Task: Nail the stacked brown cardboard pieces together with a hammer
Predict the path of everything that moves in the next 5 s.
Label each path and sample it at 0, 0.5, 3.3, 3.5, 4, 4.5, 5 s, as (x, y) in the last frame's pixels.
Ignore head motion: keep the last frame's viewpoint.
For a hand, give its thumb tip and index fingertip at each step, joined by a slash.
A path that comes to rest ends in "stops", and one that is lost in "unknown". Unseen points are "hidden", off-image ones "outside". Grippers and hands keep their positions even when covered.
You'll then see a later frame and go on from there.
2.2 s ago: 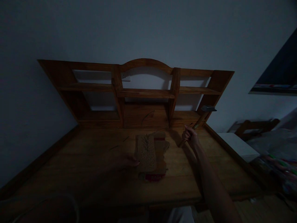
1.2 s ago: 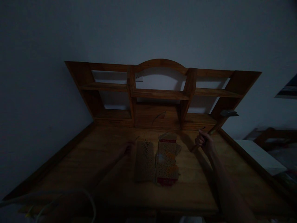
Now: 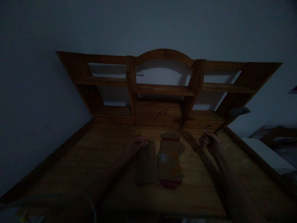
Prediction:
plain brown cardboard piece: (146, 161) (146, 161) hidden (170, 159) (172, 162) stops

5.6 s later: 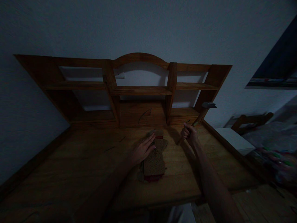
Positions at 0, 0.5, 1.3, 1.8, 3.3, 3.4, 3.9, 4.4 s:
left hand: (155, 147)/(156, 136) (154, 147)/(157, 138) (155, 149)/(158, 138) (156, 150)/(159, 139) (144, 140)/(149, 138) (146, 141)/(152, 139) (146, 142)/(152, 140) (151, 145)/(154, 145)

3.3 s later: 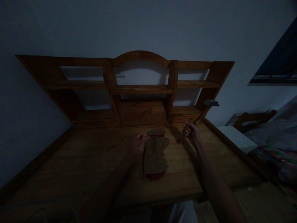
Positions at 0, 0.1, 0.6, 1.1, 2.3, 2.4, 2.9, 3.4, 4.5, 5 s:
left hand: (145, 138)/(150, 136) (147, 140)/(153, 137) (147, 140)/(153, 139) (152, 144)/(155, 143) (156, 146)/(154, 146) (156, 147)/(155, 146) (156, 149)/(155, 147) (159, 154)/(158, 150) (155, 150)/(153, 150) (151, 147)/(159, 141)

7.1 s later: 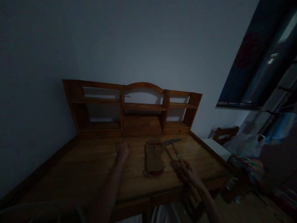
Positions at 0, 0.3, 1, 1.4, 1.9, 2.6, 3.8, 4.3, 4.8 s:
wooden-handled hammer: (180, 160) (179, 158) (184, 158) (183, 159) (181, 161) (180, 161) (181, 171) (168, 178) (165, 178)
thin metal nail: hidden (129, 145) (144, 141) (158, 152) (156, 155) stops
left hand: (128, 144)/(125, 144) (127, 145)/(126, 145) (145, 140)/(144, 140) (159, 153)/(158, 152) (157, 155)/(155, 154) (157, 157)/(155, 156) stops
right hand: (180, 164)/(179, 163) (180, 163)/(180, 161) (182, 163)/(182, 162) (181, 162)/(181, 163) (179, 164)/(179, 164) (178, 165)/(178, 164) (178, 179)/(179, 172) (166, 185)/(169, 172) (163, 187)/(166, 174)

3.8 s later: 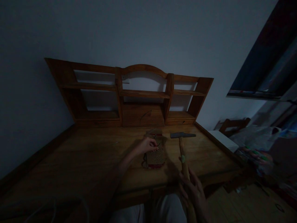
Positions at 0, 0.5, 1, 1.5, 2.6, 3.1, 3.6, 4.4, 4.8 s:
wooden-handled hammer: (185, 165) (169, 172) (166, 173) (166, 172) hidden (167, 173) (166, 173) stops
right hand: (181, 174)/(182, 166) (167, 182)/(171, 166) (163, 182)/(167, 168) (163, 183)/(167, 168) unknown

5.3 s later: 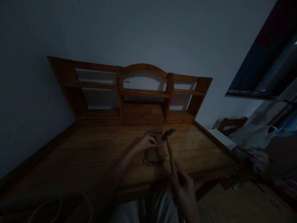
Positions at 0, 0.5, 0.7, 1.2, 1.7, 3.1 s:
wooden-handled hammer: (173, 165) (183, 151) stops
left hand: (157, 148)/(156, 147) (156, 140)/(157, 140) (159, 142)/(158, 141) (160, 145)/(159, 144) (153, 146)/(154, 144) (156, 141)/(156, 143)
right hand: (171, 173)/(173, 162) (182, 151)/(184, 145) (181, 152)/(182, 146) stops

